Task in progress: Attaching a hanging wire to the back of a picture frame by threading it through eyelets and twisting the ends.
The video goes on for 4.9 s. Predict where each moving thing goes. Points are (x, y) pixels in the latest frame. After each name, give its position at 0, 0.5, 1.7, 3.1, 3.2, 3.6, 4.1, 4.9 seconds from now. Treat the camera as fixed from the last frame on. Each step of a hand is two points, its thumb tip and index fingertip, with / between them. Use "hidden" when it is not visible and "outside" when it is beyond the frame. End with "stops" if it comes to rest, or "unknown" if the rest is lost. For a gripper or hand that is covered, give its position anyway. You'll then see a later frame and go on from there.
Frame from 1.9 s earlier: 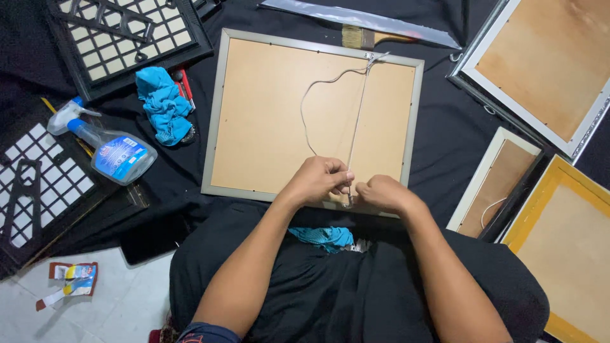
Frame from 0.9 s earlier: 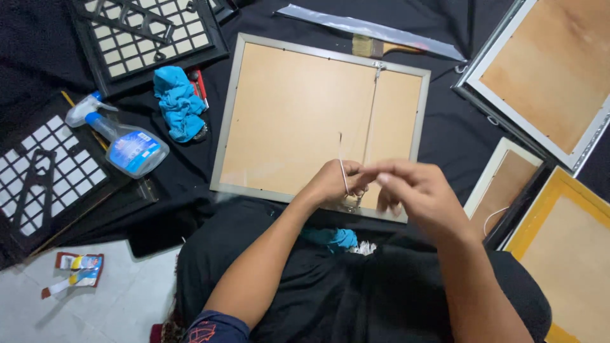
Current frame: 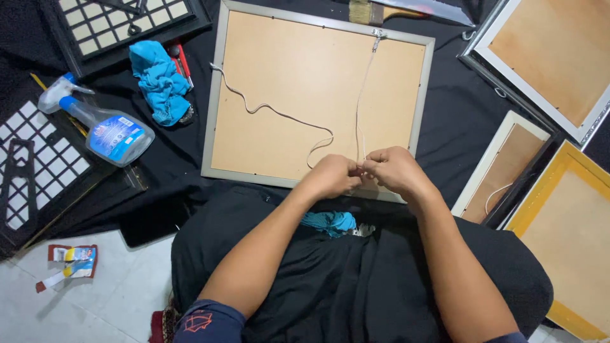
white hanging cord: (348, 157) (354, 159) (371, 153) (355, 155) (355, 160) (353, 150) stops
left hand: (359, 185)/(355, 180) (361, 179)/(358, 178) (366, 164)/(369, 168) (357, 169)/(356, 172) (352, 155)/(354, 160) (348, 150)/(349, 152) stops
right hand: (365, 164)/(364, 173) (367, 178)/(354, 177) (405, 141)/(398, 120) (370, 170)/(364, 168) (362, 181)/(355, 177) (360, 190)/(357, 189) (357, 193)/(365, 197) (359, 191)/(361, 190)

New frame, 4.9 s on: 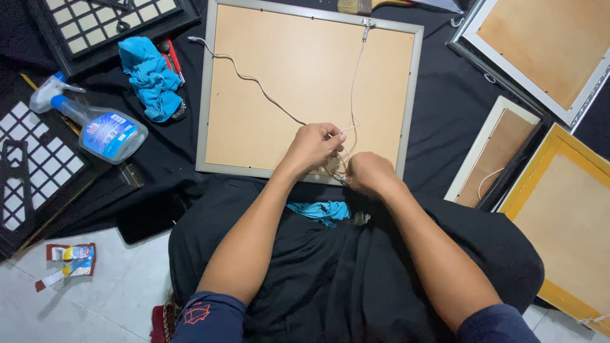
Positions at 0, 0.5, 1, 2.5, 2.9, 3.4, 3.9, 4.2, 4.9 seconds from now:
white hanging cord: (346, 138) (346, 138) (346, 132) (345, 142) (344, 147) (345, 155) (344, 139) (350, 138) (346, 144)
left hand: (340, 141)/(342, 144) (340, 137)/(342, 143) (339, 137)/(341, 141) (342, 133)/(344, 141) (341, 133)/(343, 141) (349, 137)/(346, 143) (346, 131)/(348, 132) (349, 138)/(352, 140) (351, 137)/(354, 133)
right hand: (351, 181)/(353, 179) (351, 170)/(359, 168) (353, 156)/(360, 143) (364, 175)/(354, 173) (352, 182)/(353, 177) (342, 275)/(341, 283) (357, 166)/(352, 162) (344, 165)/(348, 147) (352, 186)/(350, 177)

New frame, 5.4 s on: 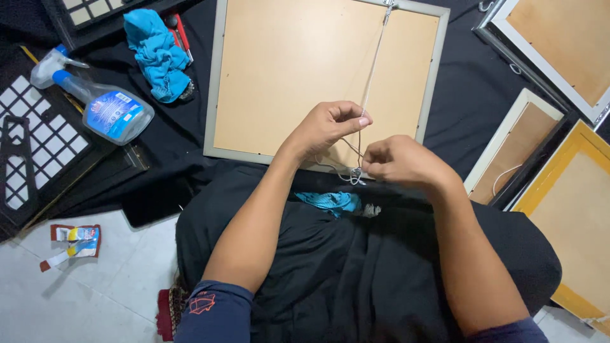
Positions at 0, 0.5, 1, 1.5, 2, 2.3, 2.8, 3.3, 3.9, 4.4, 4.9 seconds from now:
white hanging cord: (360, 138) (356, 137) (364, 166) (357, 173) (357, 128) (369, 127) (364, 132) (367, 128) (342, 137) (341, 132) (359, 168)
left hand: (367, 125)/(369, 123) (364, 126)/(365, 125) (366, 122)/(366, 125) (369, 120)/(369, 122) (361, 125)/(363, 121) (349, 147)/(348, 131) (337, 160)/(335, 156) (369, 169)/(370, 172) (335, 101)/(344, 110) (338, 104)/(347, 113) (340, 101)/(340, 111)
right hand: (369, 168)/(372, 171) (364, 139)/(369, 143) (599, 78)/(574, 78) (346, 333)/(347, 333) (361, 142)/(361, 125) (368, 126)/(361, 136) (374, 120)/(363, 131) (381, 110)/(366, 114) (353, 172)/(354, 163) (370, 162)/(374, 178) (587, 172)/(575, 182)

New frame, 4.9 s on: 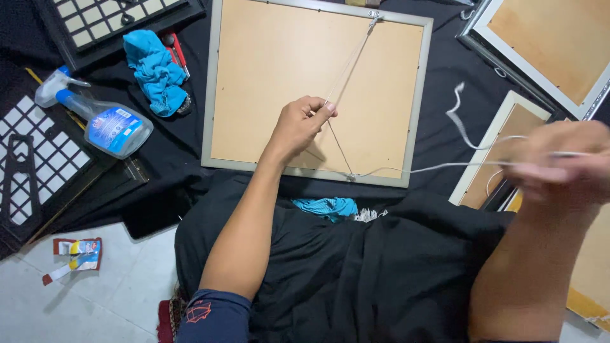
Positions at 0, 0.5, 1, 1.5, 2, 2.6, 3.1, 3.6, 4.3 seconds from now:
white hanging cord: (351, 171) (341, 137) (347, 127) (345, 127) (344, 125) (344, 129) (351, 160) (344, 128) (362, 133)
left hand: (332, 109)/(333, 119) (339, 113)/(343, 120) (353, 126)/(356, 126) (350, 122)/(351, 126) (345, 120)/(346, 123) (346, 120)/(346, 123) (350, 120)/(351, 124) (347, 118)/(347, 120) (339, 167)/(333, 158)
right hand: (559, 168)/(548, 177) (312, 223)/(324, 216) (359, 151)/(343, 136) (355, 162)/(349, 151) (363, 163)/(364, 150) (376, 179)/(379, 180) (389, 239)/(400, 251) (362, 136)/(357, 129) (374, 125)/(367, 138)

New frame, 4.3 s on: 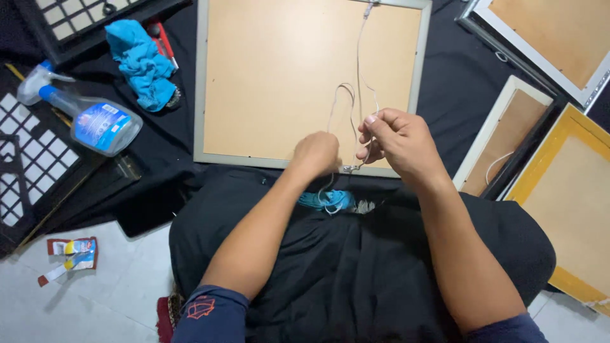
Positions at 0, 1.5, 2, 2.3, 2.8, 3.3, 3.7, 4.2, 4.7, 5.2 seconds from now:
grey picture frame with tan backing: (311, 76) (311, 76) (311, 76) (303, 81) (307, 96) (300, 101) (293, 88) (294, 74) (301, 86) (300, 92)
white hanging cord: (358, 124) (320, 102) (238, 123) (227, 138) stops
left hand: (338, 158)/(331, 150) (214, 66)/(224, 63) (178, 71)/(177, 74) (219, 97)/(186, 89) (224, 113)/(174, 100) (267, 115)/(218, 96) (352, 166)/(316, 156) (332, 150)/(310, 157) (339, 168)/(328, 167) (329, 170)/(331, 172)
right hand: (371, 114)/(364, 128) outside (470, 77)/(472, 69) (402, 105)/(412, 97) (404, 115)/(424, 103) (396, 120)/(415, 106) (394, 104)/(407, 85) (348, 120)/(363, 87) (295, 20)/outside (294, 15)/outside

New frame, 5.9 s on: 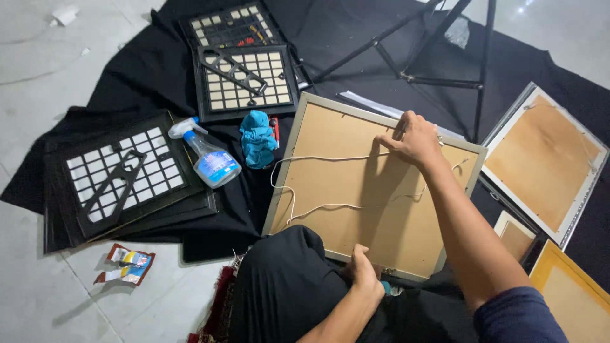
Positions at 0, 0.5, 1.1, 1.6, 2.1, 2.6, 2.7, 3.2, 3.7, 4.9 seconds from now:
grey picture frame with tan backing: (374, 189) (409, 154) (429, 158) (380, 170) (360, 183) (376, 181) (379, 175) (377, 181) (374, 191) (379, 176)
white hanging cord: (300, 213) (300, 213) (300, 213) (300, 213) (300, 213) (300, 213) (300, 213) (300, 213) (300, 213) (421, 181)
left hand: (361, 248)/(366, 253) (350, 222)/(332, 223) (396, 110)/(364, 101) (397, 108)/(370, 105) (378, 133)/(355, 126) (370, 148)/(361, 128) (364, 168)/(356, 149) (312, 189)/(278, 182) (302, 185)/(275, 187) (324, 230)/(322, 229)
right hand: (378, 138)/(402, 132) (465, 140)/(503, 123) (424, 235)/(433, 242) (374, 236)/(351, 234) (346, 236)/(323, 243) (352, 232)/(333, 235) (357, 227)/(341, 233) (367, 234)/(354, 242) (365, 243)/(355, 252) (346, 242)/(340, 222)

